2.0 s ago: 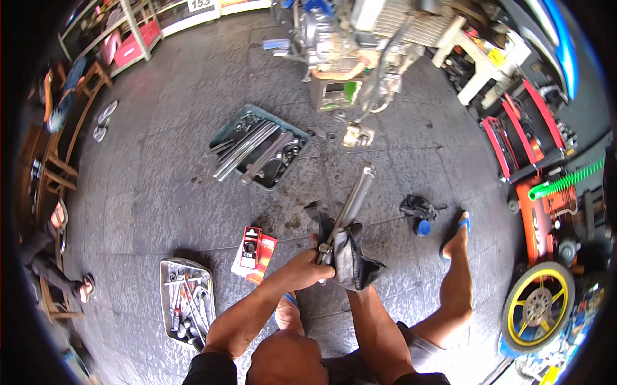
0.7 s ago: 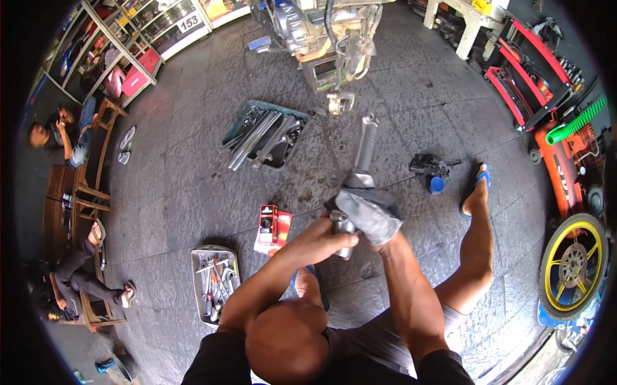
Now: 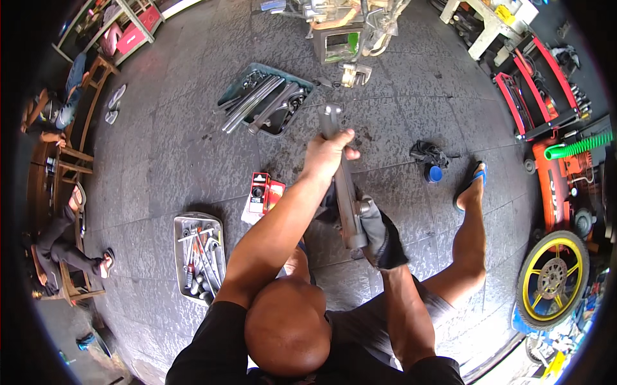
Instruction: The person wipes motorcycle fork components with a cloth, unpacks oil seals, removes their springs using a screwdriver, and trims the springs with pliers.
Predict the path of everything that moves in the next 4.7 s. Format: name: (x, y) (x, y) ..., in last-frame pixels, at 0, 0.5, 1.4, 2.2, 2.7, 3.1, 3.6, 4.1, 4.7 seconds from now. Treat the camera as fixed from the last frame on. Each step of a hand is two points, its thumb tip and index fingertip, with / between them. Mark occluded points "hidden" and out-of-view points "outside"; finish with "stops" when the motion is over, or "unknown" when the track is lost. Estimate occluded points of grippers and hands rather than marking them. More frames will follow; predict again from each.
dark grey wiping cloth: (380, 236) (342, 225) (344, 244) (358, 234) (389, 233) (368, 218) (381, 222) (401, 214) (367, 226)
grey fork outer tube: (343, 183) (336, 175) (338, 182) (331, 186) (339, 178) (330, 164) (338, 170) (361, 191) (327, 174)
left hand: (348, 126)/(343, 133) (343, 125)/(340, 132) (333, 133)/(334, 140) (313, 137)/(320, 143) (330, 145)/(338, 154) (338, 145)/(345, 152) (338, 146)/(346, 160) (347, 157)/(356, 167) (310, 143)/(326, 157)
right hand: (360, 207)/(350, 196) (340, 221)/(341, 212) (361, 242)/(345, 230) (357, 233)/(362, 225) (360, 227)/(367, 218) (370, 209)/(368, 207) (381, 201)/(373, 199) (448, 179)/(452, 174) (367, 217)/(370, 211)

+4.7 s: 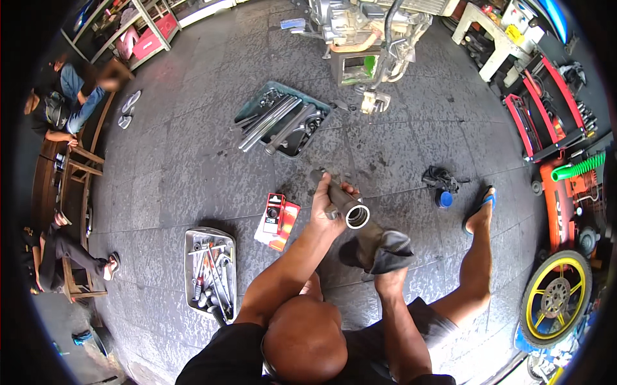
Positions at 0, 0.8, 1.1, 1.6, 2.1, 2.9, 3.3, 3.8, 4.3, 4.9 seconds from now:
dark grey wiping cloth: (379, 250) (417, 195) (415, 181) (417, 185) (424, 190) (414, 237) (404, 223) (389, 229) (384, 200) (387, 235)
grey fork outer tube: (340, 199) (416, 170) (418, 161) stops
grey fork outer tube with caliper bracket: (290, 129) (290, 129) (290, 129) (290, 129) (290, 129) (290, 129) (288, 124) (285, 103) (357, 174) (415, 230)
left hand: (325, 168)/(340, 183) (366, 227)/(370, 236) (343, 246)/(348, 253) (340, 252)/(345, 258) (347, 252)/(352, 256) (291, 163)/(277, 158) (281, 142)/(267, 136) (249, 86)/(250, 104) (367, 145)/(334, 157) (439, 179)/(432, 150)
right hand: (379, 242)/(382, 236) (419, 162)/(424, 166) (421, 152)/(428, 156) (421, 152)/(427, 153) (435, 165)/(441, 165) (452, 223)/(434, 204) (404, 208)/(411, 206) (418, 231)/(393, 207) (343, 191)/(368, 167) (356, 231)/(377, 212)

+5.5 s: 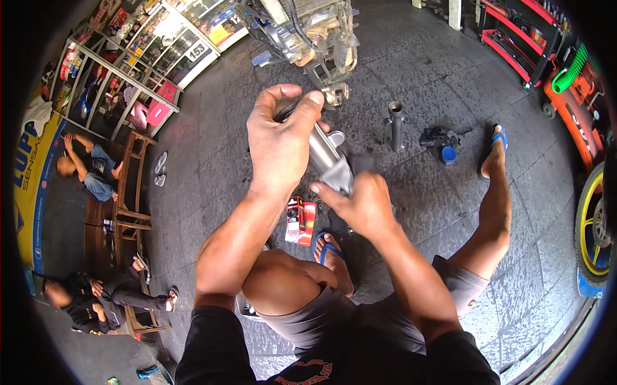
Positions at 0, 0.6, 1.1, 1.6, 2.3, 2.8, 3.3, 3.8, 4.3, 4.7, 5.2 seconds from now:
dark grey wiping cloth: (345, 178) (390, 216) (405, 184) (448, 149) (452, 186) (439, 224) (418, 208) (442, 185) (454, 168) (450, 172) (444, 180)
grey fork outer tube with caliper bracket: (321, 149) (339, 147) (359, 141) (376, 160) (380, 167) (383, 181) (385, 204) (427, 165) (435, 153) (431, 153) (427, 158)
left hand: (320, 94)/(302, 91) (260, 108)/(301, 77) (382, 169)/(379, 158) (375, 176)/(364, 152) (370, 176)/(365, 152) (373, 179)/(376, 160) (384, 213)/(388, 196) (358, 224)/(355, 218) (343, 241)/(342, 241) stops
right hand: (318, 190)/(343, 181) (369, 210)/(369, 194) (446, 152)/(414, 146) (509, 144)/(480, 116) (482, 167)/(461, 150) (429, 207)/(431, 205) (389, 226)/(405, 194) (438, 159)/(443, 143) (446, 144)/(450, 131) (441, 153)/(444, 137) (440, 161)/(439, 140)

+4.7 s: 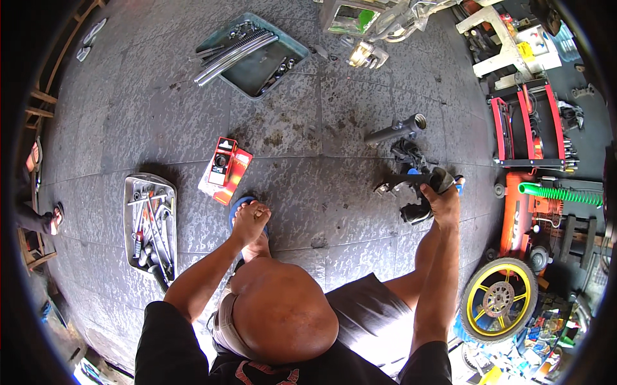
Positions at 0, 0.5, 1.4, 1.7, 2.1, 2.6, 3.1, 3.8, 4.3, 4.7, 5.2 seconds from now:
dark grey wiping cloth: (417, 206) (411, 212) (391, 208) (381, 194) (401, 162) (396, 162) (384, 162) (389, 165) (391, 166) (390, 170) (389, 194)
grey fork outer tube: (395, 130) (395, 130) (395, 130) (395, 130) (395, 130) (402, 127) (404, 114) (412, 116) (415, 120) (413, 121) (412, 125)
grey fork outer tube with caliper bracket: (415, 181) (412, 186) (380, 158) (372, 159) (358, 159) (364, 110) (403, 107) (400, 115) (401, 115) (399, 113) (397, 106)
left hand: (266, 210)/(265, 209) (268, 211)/(265, 209) (350, 134)/(353, 135) (367, 132)/(364, 140) (347, 141)/(338, 143) (378, 122)/(362, 103) (411, 120)/(398, 101) (404, 129)/(400, 105) (404, 131)/(402, 105) (400, 127)/(399, 104) (400, 120)/(396, 96)
right hand: (421, 185)/(432, 172) (417, 193)/(428, 174) (397, 185)/(399, 172) (399, 173)/(400, 170) (423, 146)/(426, 160) (414, 131)/(415, 143) (394, 141)/(403, 136) (393, 140)/(402, 136) (393, 143)/(403, 138) (392, 148)/(405, 139) (394, 178)/(405, 175)

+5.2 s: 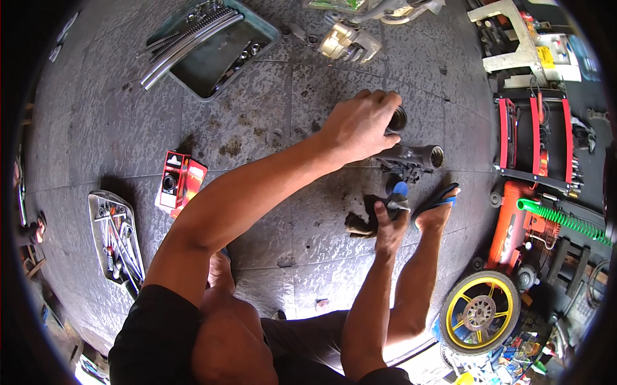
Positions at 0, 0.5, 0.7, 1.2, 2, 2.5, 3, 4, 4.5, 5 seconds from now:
dark grey wiping cloth: (371, 217) (364, 236) (362, 237) (360, 237) (350, 243) (348, 243) (343, 246) (284, 234) (190, 132) (296, 2)
grey fork outer tube with caliper bracket: (391, 119) (390, 108) (394, 120) (390, 116) (383, 46) (391, 51) (381, 58) stops
chrome fork inner tube: (191, 48) (191, 48) (191, 48) (191, 48) (191, 48) (191, 48) (191, 48) (200, 56) (222, 94) (261, 170)
left hand: (395, 135)/(393, 102) (395, 124)/(392, 89) (395, 129)/(394, 101) (395, 121)/(390, 98) (401, 53)/(388, 37) (410, 53)/(388, 38) (381, 194)/(373, 155) (190, 99)/(185, 104) (227, 196)/(220, 194) (269, 241)/(255, 249)
right hand: (379, 200)/(395, 193) (369, 224)/(387, 212) (366, 225)/(383, 212) (365, 225)/(378, 212) (360, 231)/(369, 218) (353, 232)/(362, 219) (386, 223)/(360, 212) (282, 230)/(277, 212) (197, 149)/(205, 145) outside

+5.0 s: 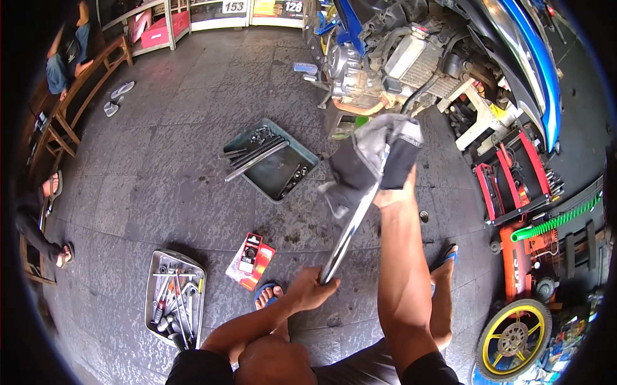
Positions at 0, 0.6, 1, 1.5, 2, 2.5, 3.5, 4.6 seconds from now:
dark grey wiping cloth: (371, 159) (352, 230) (362, 242) (329, 326) (318, 316) (328, 335) (321, 221) (348, 256)
chrome fork inner tube: (356, 217) (366, 199) (362, 228) (304, 261) (298, 220) (276, 169) stops
chrome fork inner tube: (257, 161) (257, 161) (257, 161) (257, 161) (257, 161) (257, 161) (343, 209) (373, 217)
left hand: (341, 278)/(330, 285) (350, 273)/(349, 262) (349, 254)/(346, 251) (305, 212)/(311, 211) (311, 239)/(307, 240) (264, 175)/(256, 169) (321, 267)/(315, 268) (352, 295)/(339, 304)
right hand: (404, 125)/(384, 123) (347, 218)/(344, 219) (357, 246)/(356, 239) (333, 317)/(328, 313) (313, 314)/(313, 311) (439, 260)/(430, 255) (328, 208)/(328, 211) (360, 246)/(355, 234)

